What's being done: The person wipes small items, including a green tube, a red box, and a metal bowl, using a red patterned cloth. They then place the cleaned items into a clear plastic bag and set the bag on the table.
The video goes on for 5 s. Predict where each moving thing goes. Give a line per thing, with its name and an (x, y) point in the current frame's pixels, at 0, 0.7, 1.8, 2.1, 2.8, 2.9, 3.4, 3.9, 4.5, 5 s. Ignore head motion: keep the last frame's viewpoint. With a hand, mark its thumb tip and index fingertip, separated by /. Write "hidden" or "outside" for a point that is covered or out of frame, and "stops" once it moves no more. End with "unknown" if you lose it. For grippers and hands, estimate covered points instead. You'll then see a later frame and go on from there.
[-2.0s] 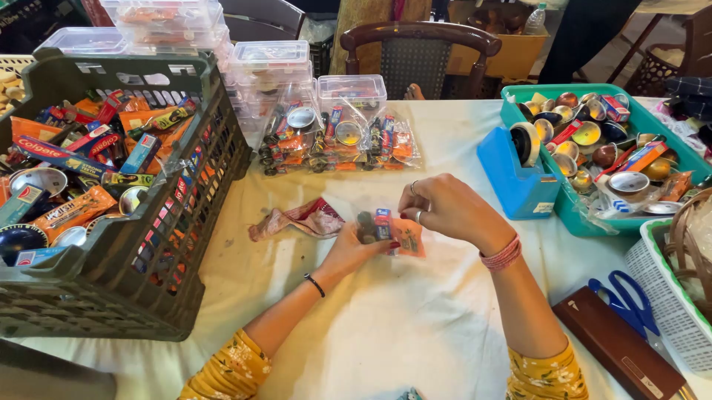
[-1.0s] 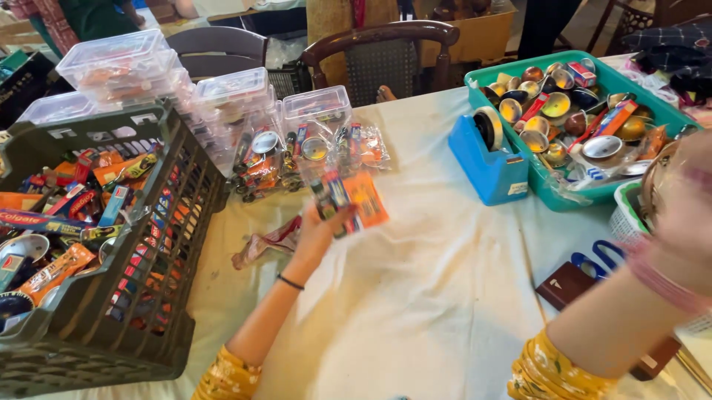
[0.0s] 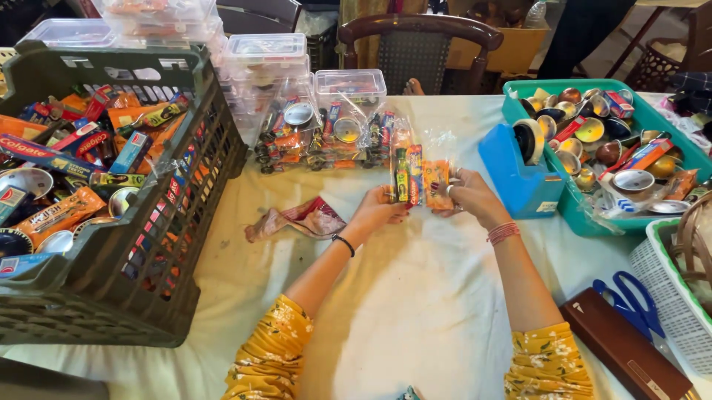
clear plastic bag of toiletries: (423, 178) (399, 123) (349, 118) stops
red patterned cloth: (300, 220) (300, 220) (300, 220) (300, 220) (301, 228) (298, 228) (343, 234) (349, 230) (340, 229) (339, 228)
left hand: (406, 205)/(405, 195) (378, 151)/(374, 138) (264, 131)/(257, 127) (293, 137)/(287, 134) (355, 245)/(346, 224) (342, 242)/(339, 223) (382, 253)/(383, 237) (392, 264)/(394, 244) (388, 259)/(390, 240) (387, 259)/(388, 239)
right hand: (436, 186)/(434, 178) (423, 144)/(416, 131) (382, 137)/(392, 132) (417, 195)/(423, 186) (429, 235)/(428, 227) (428, 236)/(426, 227) (426, 235)/(425, 225) (532, 155)/(536, 155) (570, 182)/(586, 167) (562, 180)/(568, 156)

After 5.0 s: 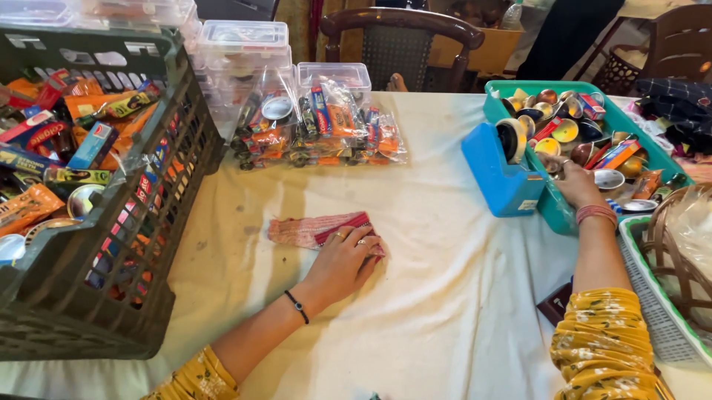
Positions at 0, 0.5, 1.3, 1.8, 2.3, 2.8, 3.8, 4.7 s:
red patterned cloth: (325, 231) (324, 229) (331, 232) (376, 248) stops
small metal bowl: hidden hidden (410, 226) (399, 241) stops
small dark green bottle: (78, 176) (78, 176) (78, 176) (78, 176) (78, 176) hidden hidden (122, 104)
left hand: (375, 263)/(375, 243) (374, 262)/(375, 241) (381, 264)/(383, 245) (341, 153)/(326, 110) (77, 125)/(55, 85) (108, 197)/(105, 170) (120, 179)/(136, 181) (130, 124)/(109, 113)
right hand: (541, 181)/(546, 158) (544, 179)/(542, 157) (414, 220)/(416, 205) (395, 247)/(399, 233) stops

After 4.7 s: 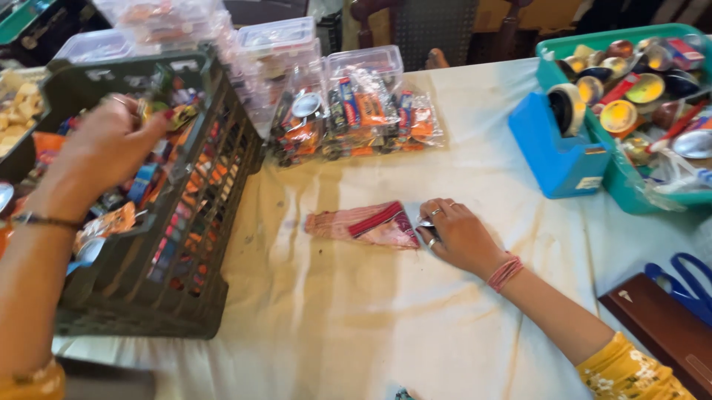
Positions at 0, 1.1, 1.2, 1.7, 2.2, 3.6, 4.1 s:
red patterned cloth: (365, 224) (365, 224) (365, 224) (365, 224) (365, 224) (369, 213) (380, 192)
small dark green bottle: (150, 111) (387, 226) (385, 226) (375, 220) (356, 210) (345, 213) (343, 209)
red and blue Colgate toothpaste box: hidden (388, 212) (388, 212) (375, 205) (354, 191) (356, 191) (345, 184)
left hand: (166, 128)/(149, 120) (385, 238)/(375, 210) (384, 237)/(375, 208) (376, 227)/(365, 198) (366, 216)/(351, 193) stops
right hand: (422, 231)/(426, 215) (422, 226)/(427, 206) (420, 227)/(422, 204) (417, 230)/(417, 206) (415, 237)/(412, 227) (412, 241)/(405, 225) (414, 235)/(410, 197)

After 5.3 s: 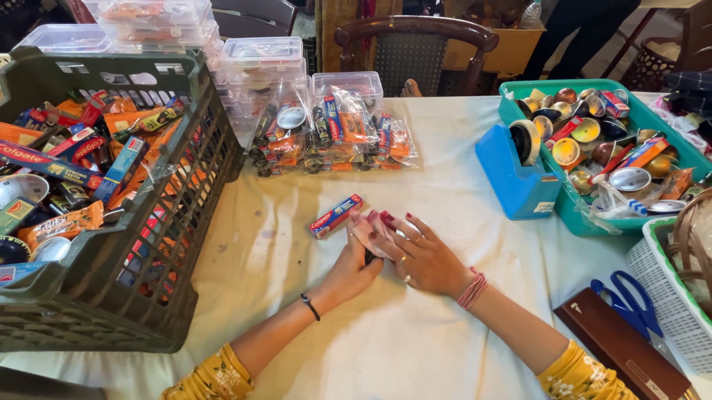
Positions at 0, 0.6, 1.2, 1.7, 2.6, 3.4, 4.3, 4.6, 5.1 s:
red patterned cloth: (373, 230) (417, 203) (400, 217) (393, 213) (386, 202) (380, 215) (379, 217) (409, 200) (422, 208)
small dark green bottle: (367, 256) (381, 238) (382, 246) (381, 243) (371, 235) (370, 245) (372, 237) (379, 229) (381, 228)
left hand: (380, 262)/(378, 232) (385, 250)/(369, 216) (387, 256)/(377, 226) (381, 250)/(373, 227) (375, 252)/(357, 205) (378, 258)/(376, 222) (376, 255)/(378, 231) (378, 255)/(380, 222) (378, 255)/(380, 221)
right hand: (394, 262)/(376, 240) (427, 224)/(423, 206) (410, 238)/(405, 220) (409, 239)/(399, 217) (406, 246)/(391, 222) (397, 252)/(385, 232) (398, 252)/(386, 234) (424, 223)/(420, 194) (438, 206)/(432, 198)

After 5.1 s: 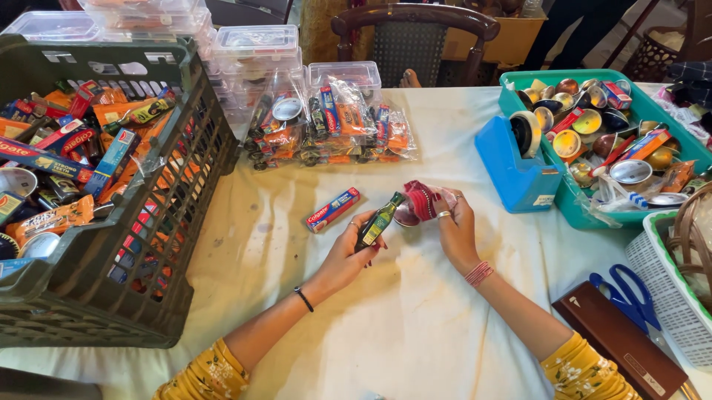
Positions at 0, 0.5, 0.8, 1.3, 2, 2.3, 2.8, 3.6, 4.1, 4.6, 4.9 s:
red patterned cloth: (421, 201) (425, 210) (422, 204) (415, 202) (394, 222) (405, 222) (413, 223) (396, 235) (400, 234) (399, 217) (373, 234)
small dark green bottle: (379, 221) (380, 222) (380, 222) (381, 223) (379, 218) (391, 225) (396, 228) (385, 246) (378, 243) (373, 238) (370, 251)
left hand: (375, 249)/(378, 214) (379, 246)/(379, 217) (379, 246)/(379, 216) (379, 245)/(382, 214) (386, 250)/(372, 203) (391, 260)/(384, 208) (391, 261)/(388, 209) (402, 277)/(372, 204) (399, 273)/(367, 204) (399, 268)/(364, 204) (394, 264)/(364, 204)
right hand: (437, 198)/(431, 191) (445, 203)/(441, 192) (433, 211)/(432, 186) (428, 204)/(432, 199) (396, 234)/(400, 206) (405, 222)/(400, 208) (423, 208)/(407, 203) (401, 231)/(395, 226) (407, 219)/(396, 214) (419, 211)/(410, 216) (400, 235)/(386, 232)

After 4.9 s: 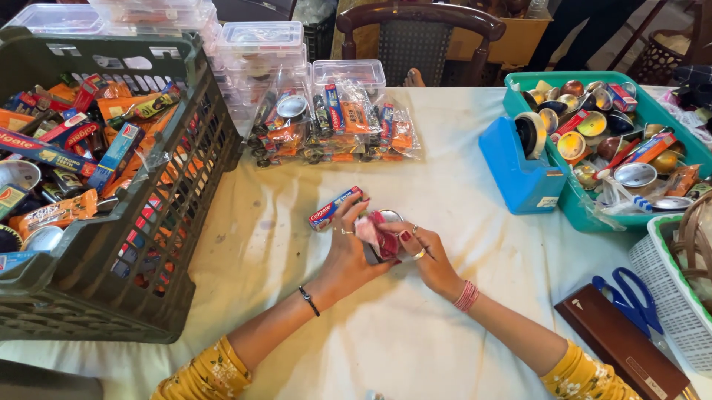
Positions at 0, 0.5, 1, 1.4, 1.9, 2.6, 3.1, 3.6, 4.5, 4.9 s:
red patterned cloth: (376, 233) (393, 240) (397, 239) (395, 241) (390, 242) (391, 242) (392, 242) (392, 242) (410, 243) (408, 234)
small dark green bottle: (374, 250) (384, 248) (379, 238) (381, 241) (380, 243) (379, 234) (376, 232) (375, 228) (395, 241) (390, 225)
left hand: (398, 263)/(368, 204) (405, 281)/(382, 217) (402, 271)/(370, 207) (404, 276)/(380, 210) (405, 277)/(379, 211) (404, 280)/(377, 214) (405, 273)/(377, 215) (405, 272)/(372, 211) (407, 279)/(387, 217) (386, 255)/(385, 215)
right hand: (404, 235)/(390, 231) (394, 238)/(388, 225) (404, 233)/(392, 245) (398, 237)/(389, 241) (389, 239)/(387, 247) (389, 240)/(389, 247) (389, 238)/(390, 249) (392, 236)/(390, 249) (409, 221)/(391, 235) (408, 214)/(406, 234)

